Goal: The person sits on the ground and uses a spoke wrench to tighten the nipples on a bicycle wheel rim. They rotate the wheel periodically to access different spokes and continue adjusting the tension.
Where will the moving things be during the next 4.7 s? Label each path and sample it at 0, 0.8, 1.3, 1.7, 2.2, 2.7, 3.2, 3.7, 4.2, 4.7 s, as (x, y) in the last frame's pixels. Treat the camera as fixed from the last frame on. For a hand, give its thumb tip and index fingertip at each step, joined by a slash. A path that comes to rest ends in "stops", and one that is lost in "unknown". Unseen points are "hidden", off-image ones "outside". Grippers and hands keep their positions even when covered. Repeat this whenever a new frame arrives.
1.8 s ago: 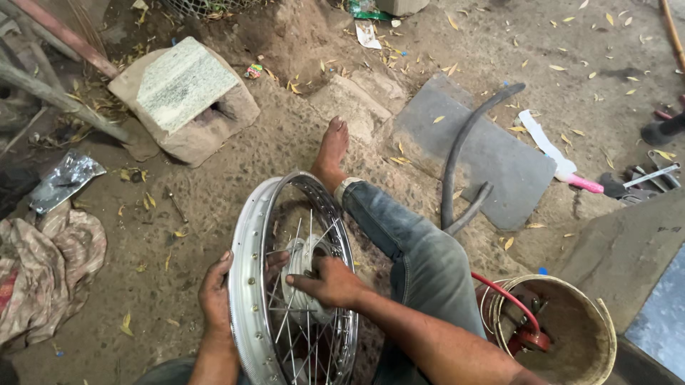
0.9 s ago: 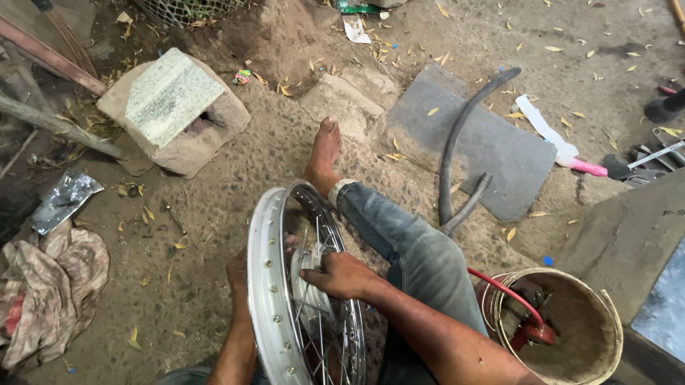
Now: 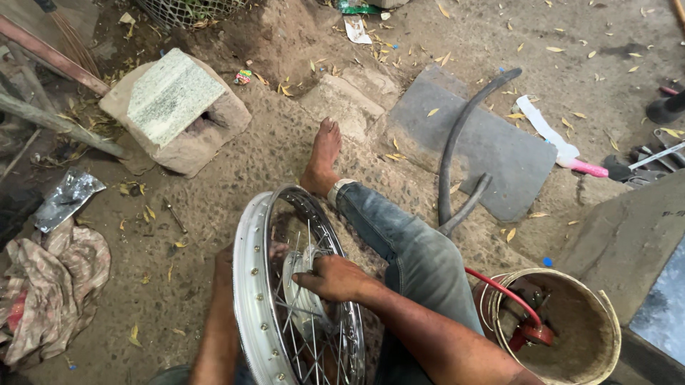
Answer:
left hand: (248, 241)/(272, 243) (258, 246)/(270, 242) (264, 249)/(271, 241) (261, 250)/(266, 241) (262, 249)/(268, 242) (266, 251)/(267, 242) (268, 252)/(270, 241) (252, 248)/(264, 241) (237, 251)/(232, 234) (250, 254)/(246, 247)

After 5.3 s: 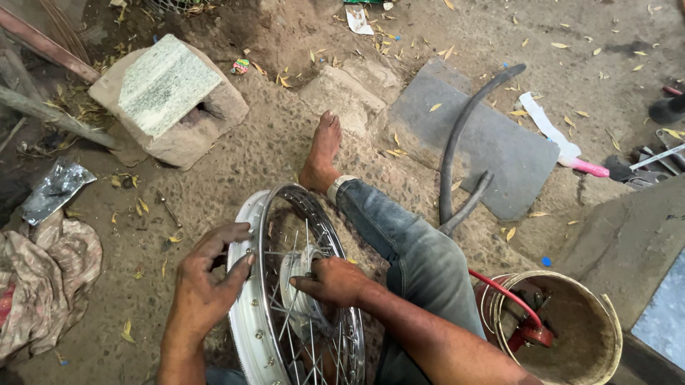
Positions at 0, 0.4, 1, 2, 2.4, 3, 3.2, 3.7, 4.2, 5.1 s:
left hand: (248, 261)/(246, 239) (250, 253)/(243, 248) (249, 259)/(249, 237) (250, 261)/(250, 239) (247, 257)/(243, 248) (250, 258)/(248, 237) (248, 256)/(246, 235) (245, 250)/(242, 236) (212, 248)/(209, 245) (252, 295)/(268, 274)

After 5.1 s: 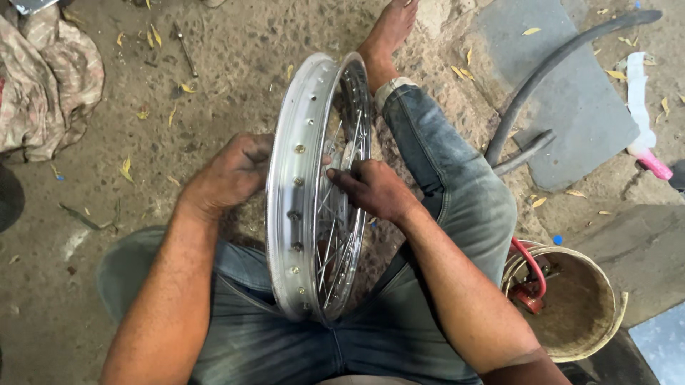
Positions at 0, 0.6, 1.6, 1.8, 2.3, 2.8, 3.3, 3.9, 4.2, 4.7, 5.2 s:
silver spoked wheel: (319, 187) (319, 186) (327, 180) (324, 184) (329, 186) (335, 188) (334, 191) stops
small metal spoke wrench: hidden hidden hidden hidden hidden (368, 169) (359, 157) (361, 162) (366, 162) (372, 176) (374, 183)
left hand: (292, 173)/(314, 158) (300, 153)/(310, 159) (288, 164)/(316, 151) (302, 174)/(321, 140) (306, 163)/(305, 158) (314, 157)/(310, 181) (314, 152)/(330, 167) (312, 157)/(338, 166) (319, 160)/(338, 165) (318, 160)/(335, 166) (324, 158)/(345, 151)
right hand: (332, 173)/(356, 199) (333, 170)/(357, 198) (339, 168)/(354, 182) (338, 169)/(356, 184) (354, 138)/(375, 154) (391, 123)/(363, 151) (359, 142)/(349, 156) (365, 153)/(358, 154) (362, 160)/(353, 155) (355, 170)/(359, 170) (353, 140)/(341, 142)

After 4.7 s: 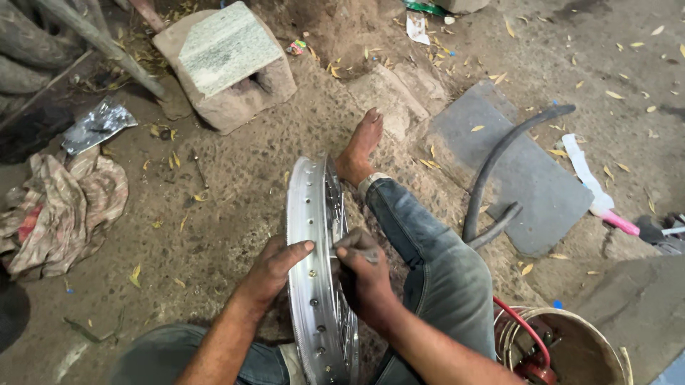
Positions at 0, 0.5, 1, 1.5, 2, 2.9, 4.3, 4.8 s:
small metal spoke wrench: (355, 253) (357, 259) (358, 264) (347, 222) (350, 228) (357, 229) stops
left hand: (309, 245)/(324, 249) (314, 242)/(331, 235) (308, 243)/(321, 249) (309, 238)/(324, 238) (286, 274)/(307, 258) (313, 259)/(320, 238) (313, 255)/(320, 245) (312, 255)/(321, 238)
right hand: (340, 250)/(344, 250) (337, 225)/(327, 228) (347, 263)/(353, 257) (340, 219)/(336, 223) (353, 212)/(349, 220) (357, 214)/(354, 225) (353, 216)/(349, 228) (355, 214)/(350, 232)

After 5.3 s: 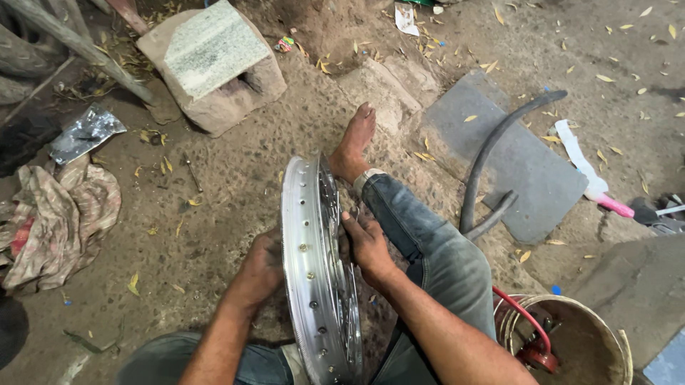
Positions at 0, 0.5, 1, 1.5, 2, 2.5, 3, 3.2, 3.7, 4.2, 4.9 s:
left hand: (307, 258)/(312, 243) (305, 259)/(308, 237) (302, 260)/(312, 239) (302, 261)/(311, 240) (304, 265)/(312, 241) (303, 260)/(311, 240) (305, 260)/(309, 239) (306, 262)/(312, 240) (308, 262)/(316, 241) (275, 222)/(271, 203) (305, 254)/(299, 241)

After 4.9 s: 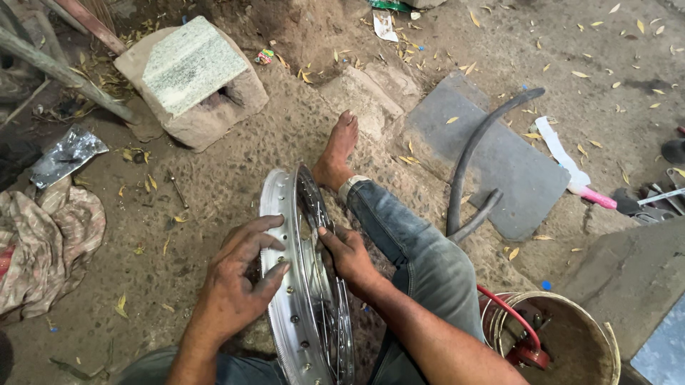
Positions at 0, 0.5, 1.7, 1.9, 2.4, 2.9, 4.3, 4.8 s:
silver spoked wheel: (306, 279) (306, 280) (301, 282) (296, 281) (300, 279) (300, 279) (304, 311) (309, 332)
small metal spoke wrench: hidden hidden (327, 236) (330, 235) (333, 231) (333, 231) (342, 258) (352, 318)
left hand: (284, 268)/(278, 256) (285, 264)/(278, 251) (239, 260)/(241, 245) (257, 295)/(266, 262) (281, 305)/(297, 291) (281, 277)/(290, 276) (285, 293)/(286, 253) (296, 295)/(309, 265)
right hand: (322, 230)/(323, 249) (321, 229)/(320, 248) (320, 227)/(321, 244) (323, 225)/(323, 243) (326, 224)/(327, 241) (328, 222)/(325, 241) (335, 247)/(338, 264) (342, 319)/(334, 312)

